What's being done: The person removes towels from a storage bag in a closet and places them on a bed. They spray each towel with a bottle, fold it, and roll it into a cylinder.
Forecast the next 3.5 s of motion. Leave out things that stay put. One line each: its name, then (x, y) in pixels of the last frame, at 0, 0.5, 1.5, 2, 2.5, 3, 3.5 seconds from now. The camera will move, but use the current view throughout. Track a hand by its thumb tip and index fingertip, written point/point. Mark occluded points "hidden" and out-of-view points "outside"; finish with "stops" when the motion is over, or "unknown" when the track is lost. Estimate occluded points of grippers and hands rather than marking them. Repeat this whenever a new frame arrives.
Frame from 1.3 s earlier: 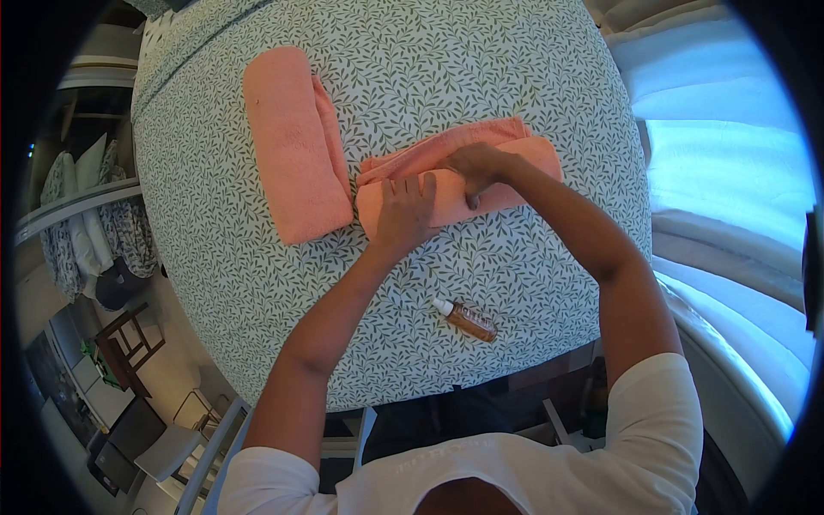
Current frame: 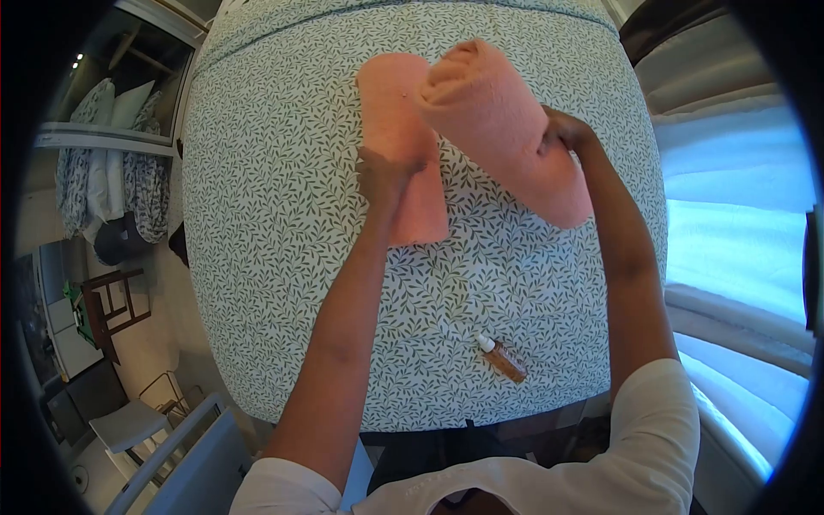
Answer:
rolled peach towel: (507, 131) (425, 123) (430, 118) (433, 122) (440, 119) stops
rolled peach towel: (403, 145) (405, 169) stops
left hand: (423, 166)/(366, 156) (421, 161)/(375, 147) (398, 106)/(346, 108) (386, 104)/(351, 113) (400, 102)/(339, 87) (386, 317)/(357, 296) (373, 443)/(350, 426)
right hand: (541, 155)/(509, 124) (454, 117)/(424, 109) (443, 113)/(436, 79) (444, 98)/(442, 80) (475, 162)/(496, 104) (471, 382)/(468, 368) (466, 404)/(467, 391)

